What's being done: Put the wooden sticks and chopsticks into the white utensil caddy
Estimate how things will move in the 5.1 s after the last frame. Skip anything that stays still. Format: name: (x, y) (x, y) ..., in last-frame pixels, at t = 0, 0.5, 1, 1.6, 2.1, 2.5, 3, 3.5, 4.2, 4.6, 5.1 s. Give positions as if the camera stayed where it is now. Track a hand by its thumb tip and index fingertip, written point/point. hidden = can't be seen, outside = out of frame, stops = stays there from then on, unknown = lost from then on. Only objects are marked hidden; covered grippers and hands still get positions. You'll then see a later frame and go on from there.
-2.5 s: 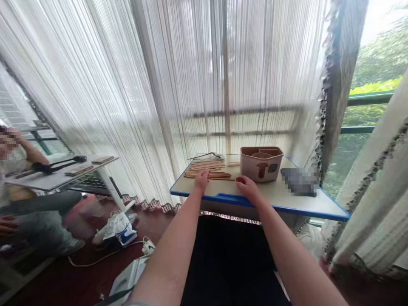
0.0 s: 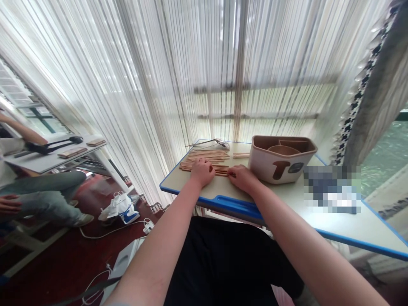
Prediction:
wooden chopstick: hidden hidden hidden (210, 167) (210, 167) (210, 164) (266, 104) (293, 106) (283, 124) (278, 130) (279, 129)
left hand: (213, 169)/(212, 169) (212, 169)/(214, 168) (197, 163)/(196, 154) (186, 155)/(181, 151) (188, 155)/(187, 151) (194, 152)/(188, 151) (273, 74)/(269, 79) (317, 74)/(313, 74) (298, 110)/(296, 110) (287, 125)/(285, 125) (279, 132)/(277, 129)
right hand: (230, 175)/(227, 176) (231, 172)/(226, 173) (235, 162)/(229, 161) (227, 170)/(228, 173) (227, 171)/(227, 174) (226, 171)/(224, 173) (275, 135)/(272, 141) (286, 123)/(282, 126) (283, 135)/(281, 136) (285, 138)/(277, 137) (282, 139)/(279, 138)

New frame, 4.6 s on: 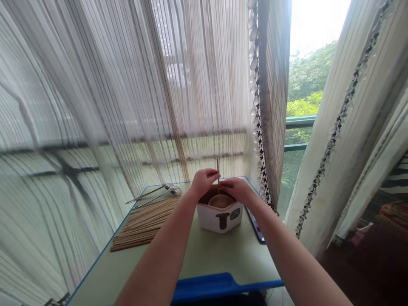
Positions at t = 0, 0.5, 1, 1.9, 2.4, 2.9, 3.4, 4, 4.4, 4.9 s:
wooden chopstick: (218, 174) (218, 173) (245, 169) (245, 169) (245, 169) (245, 169) (245, 169) (245, 169) (245, 169) (241, 170)
wooden chopstick: hidden hidden hidden (154, 238) (145, 229) (147, 230) (187, 182) (234, 151) (231, 158) (229, 170)
left hand: (221, 176)/(220, 174) (216, 182)/(215, 178) (164, 210)/(164, 205) (131, 238)/(122, 234) (140, 232)/(141, 225) (145, 231)/(149, 229) (191, 192)/(192, 186) (235, 157)/(236, 155) (230, 166)/(231, 168) (227, 182)/(226, 182)
right hand: (222, 187)/(217, 185) (221, 187)/(219, 184) (199, 201)/(193, 195) (184, 228)/(183, 228) (179, 236)/(179, 242) (175, 242)/(173, 241) (199, 219)/(197, 218) (231, 173)/(228, 174) (231, 179)/(229, 182) (240, 172)/(237, 170)

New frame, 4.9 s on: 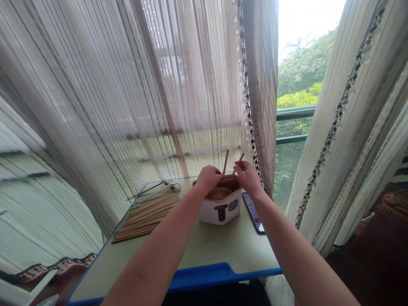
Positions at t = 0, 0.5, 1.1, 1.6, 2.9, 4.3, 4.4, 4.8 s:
wooden chopstick: (225, 164) (231, 160) (234, 159) stops
wooden chopstick: hidden hidden hidden hidden (146, 228) (217, 144) (221, 146) (230, 152)
left hand: (224, 175)/(223, 176) (232, 170)/(232, 171) (228, 174)/(228, 172) (171, 193)/(175, 189) (123, 234)/(121, 226) (221, 153)/(223, 151) (222, 155)/(224, 153) (228, 163)/(230, 162)
right hand: (236, 165)/(234, 163) (233, 158)/(231, 156) (241, 159)/(240, 149) (214, 188)/(215, 176) (178, 231)/(179, 225) (223, 166)/(222, 164) (225, 168)/(223, 165) (229, 172)/(228, 175)

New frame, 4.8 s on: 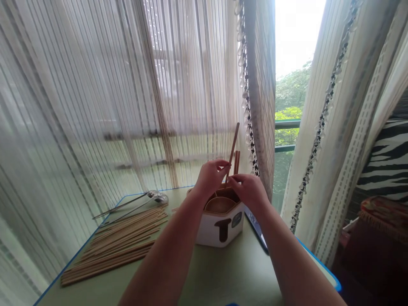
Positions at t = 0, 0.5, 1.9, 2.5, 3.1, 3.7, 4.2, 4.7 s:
wooden chopstick: (232, 154) (228, 162) (233, 169) stops
wooden chopstick: hidden hidden hidden hidden (143, 258) (148, 260) (126, 244) (168, 170)
left hand: (230, 167)/(231, 166) (229, 180)/(230, 180) (124, 239)/(126, 232) (139, 265)/(139, 257) (135, 267)/(142, 261) (140, 263)/(145, 261) (106, 239)/(117, 233) (146, 196)/(155, 196)
right hand: (230, 178)/(228, 182) (243, 171)/(243, 169) (158, 281)/(146, 284) (166, 264)/(161, 257) (165, 263)/(159, 253) (165, 259)/(165, 260) (167, 251)/(165, 250) (202, 205)/(200, 198)

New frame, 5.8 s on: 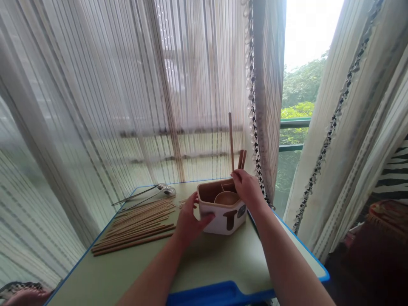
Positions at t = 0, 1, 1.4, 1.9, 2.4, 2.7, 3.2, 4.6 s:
wooden chopstick: (231, 146) (241, 166) (243, 167) (246, 165) (240, 169) (239, 170) (236, 172) hidden
left hand: (210, 215)/(198, 192) (208, 210)/(203, 194) (205, 213)/(203, 195) (204, 213)/(203, 196) (203, 214)/(202, 196) (203, 215)/(201, 197) (184, 196)/(182, 185) (121, 229)/(119, 221)
right hand: (233, 174)/(231, 174) (241, 172)/(243, 171) (239, 170)/(240, 169) (245, 166)/(244, 163) (237, 173)/(236, 171) (237, 180)/(236, 177) (257, 177)/(263, 169) (200, 216)/(196, 213)

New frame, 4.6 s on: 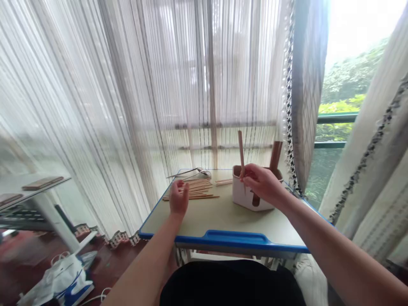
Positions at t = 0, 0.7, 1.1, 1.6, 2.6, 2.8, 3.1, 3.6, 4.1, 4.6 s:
wooden chopstick: (242, 162) (279, 141) (270, 145) (275, 155) (271, 158) (271, 157) (268, 157) hidden hidden hidden
left hand: (188, 184)/(184, 181) (240, 191)/(228, 176) (246, 197)/(231, 176) (246, 196)/(233, 178) (247, 199)/(238, 181) stops
right hand: (246, 178)/(242, 176) (272, 154)/(271, 153) (271, 158)/(270, 157) (272, 156)/(276, 157) (277, 153)/(263, 147) (276, 154)/(268, 153) (269, 148)/(268, 144) (268, 145)/(271, 144) (271, 159)/(275, 157) (271, 165)/(268, 162)

